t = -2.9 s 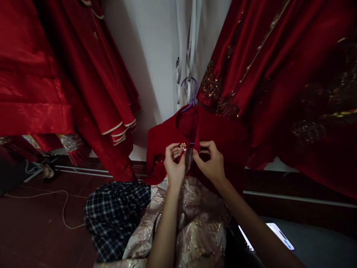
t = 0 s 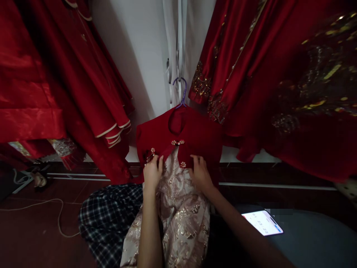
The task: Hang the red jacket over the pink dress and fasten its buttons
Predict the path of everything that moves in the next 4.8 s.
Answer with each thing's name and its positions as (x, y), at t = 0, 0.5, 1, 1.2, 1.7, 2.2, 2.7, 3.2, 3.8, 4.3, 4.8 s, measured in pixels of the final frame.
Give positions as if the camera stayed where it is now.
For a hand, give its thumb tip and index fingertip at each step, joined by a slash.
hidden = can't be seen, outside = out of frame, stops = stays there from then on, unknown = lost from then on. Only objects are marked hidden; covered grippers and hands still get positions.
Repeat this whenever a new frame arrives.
red jacket: (181, 145) (183, 149) (188, 153) stops
left hand: (162, 160)/(163, 159) (182, 170)/(182, 154) (180, 174)/(185, 174) (156, 159)/(156, 153) (160, 159)/(159, 153) (161, 159)/(158, 153) (160, 157)/(158, 153) (158, 161)/(156, 155) (164, 173)/(163, 169) (163, 178)/(166, 173) (163, 176)/(165, 172)
right hand: (191, 168)/(191, 157) (207, 148)/(205, 143) (184, 159)/(178, 155) (183, 163)/(178, 153) (171, 158)/(170, 152) (165, 156)/(164, 152) (164, 155)/(161, 153) (170, 159)/(166, 155) (173, 183)/(175, 177) (173, 177)/(176, 176) (168, 172)/(170, 168)

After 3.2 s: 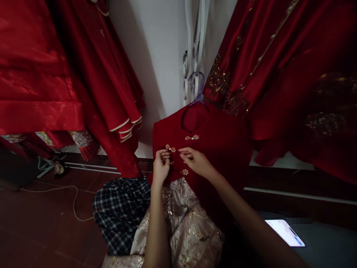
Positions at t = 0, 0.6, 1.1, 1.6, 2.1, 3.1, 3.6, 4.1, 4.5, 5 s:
left hand: (169, 158)/(167, 151) (174, 170)/(174, 166) (174, 175)/(176, 170) (173, 173)/(175, 169) (175, 172)/(177, 169) (171, 172)/(172, 161) (172, 174)/(176, 169) (174, 176)/(177, 171) (176, 175)/(176, 170) (177, 175)/(175, 171)
right hand: (182, 156)/(178, 152) (183, 180)/(185, 175) (184, 174)/(187, 174) (179, 169)/(181, 165) (179, 169)/(180, 165) (185, 180)/(184, 167) (191, 186)/(186, 178) (187, 177)/(185, 173) (183, 176)/(183, 175) (180, 174)/(184, 175)

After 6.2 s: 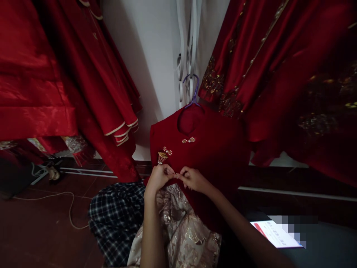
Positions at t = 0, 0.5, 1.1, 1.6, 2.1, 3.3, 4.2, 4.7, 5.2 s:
red jacket: (196, 152) (196, 152) (195, 152) (195, 153) (197, 150) (199, 152) (200, 124) (169, 153) (148, 172)
pink brocade dress: (177, 226) (177, 226) (177, 226) (177, 226) (177, 226) (177, 226) (177, 226) (190, 209) (191, 207)
left hand: (177, 175)/(174, 174) (177, 177)/(176, 173) (171, 156)/(173, 154) (171, 157)/(173, 155) (184, 147)/(186, 145) (192, 143)/(194, 144) (155, 131)/(156, 123) unknown
right hand: (179, 176)/(182, 178) (181, 177)/(184, 179) (192, 184)/(194, 185) (192, 187)/(195, 189) (209, 196)/(211, 196) (201, 160)/(203, 160) (224, 129)/(233, 121) (229, 128)/(240, 130) unknown

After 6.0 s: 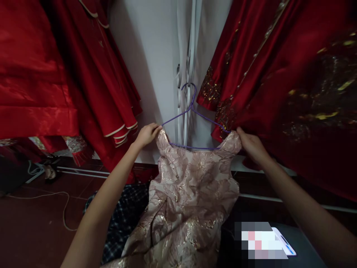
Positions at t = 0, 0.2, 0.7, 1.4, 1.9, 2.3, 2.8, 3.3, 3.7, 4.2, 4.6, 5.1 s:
pink brocade dress: (185, 206) (185, 207) (184, 207) (182, 216) (180, 217) (181, 218) (183, 218) (188, 210) stops
purple wire hanger: (191, 124) (191, 124) (191, 124) (194, 125) (192, 130) (192, 132) (192, 130) (197, 124) stops
left hand: (162, 128)/(162, 129) (155, 128)/(156, 129) (151, 131)/(152, 133) (200, 153)/(198, 154) (204, 168)/(201, 167) (203, 167)/(201, 167) (210, 165)/(207, 167) (147, 143)/(148, 144) (148, 150)/(148, 148) stops
right hand: (236, 129)/(233, 139) (238, 130)/(238, 132) (252, 137)/(266, 132) (250, 161)/(250, 159) (273, 154)/(272, 153) unknown

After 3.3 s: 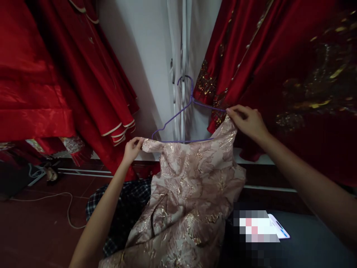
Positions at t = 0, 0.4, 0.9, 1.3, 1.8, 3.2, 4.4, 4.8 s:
red jacket: (146, 170) (146, 170) (146, 170) (146, 170) (146, 170) (146, 170) (145, 160) (140, 147)
left hand: (144, 140)/(145, 141) (146, 147)/(146, 145) (145, 147)/(146, 145) (145, 146)/(146, 144) (145, 148)/(146, 145) (148, 132)/(154, 135) (147, 133)/(148, 130) (155, 106)/(153, 111)

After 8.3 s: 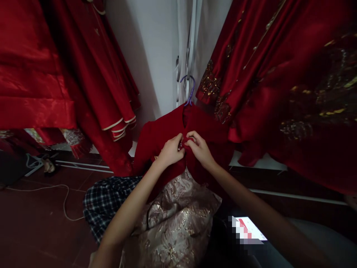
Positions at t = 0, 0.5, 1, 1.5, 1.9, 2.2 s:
left hand: (182, 149)/(185, 143) (182, 148)/(175, 145) (183, 151)/(184, 150) (183, 150)/(181, 144) (184, 149)/(183, 147) (186, 147)/(184, 146)
right hand: (188, 141)/(188, 139) (190, 153)/(190, 145) (189, 149)/(189, 144) (187, 144)/(188, 138) stops

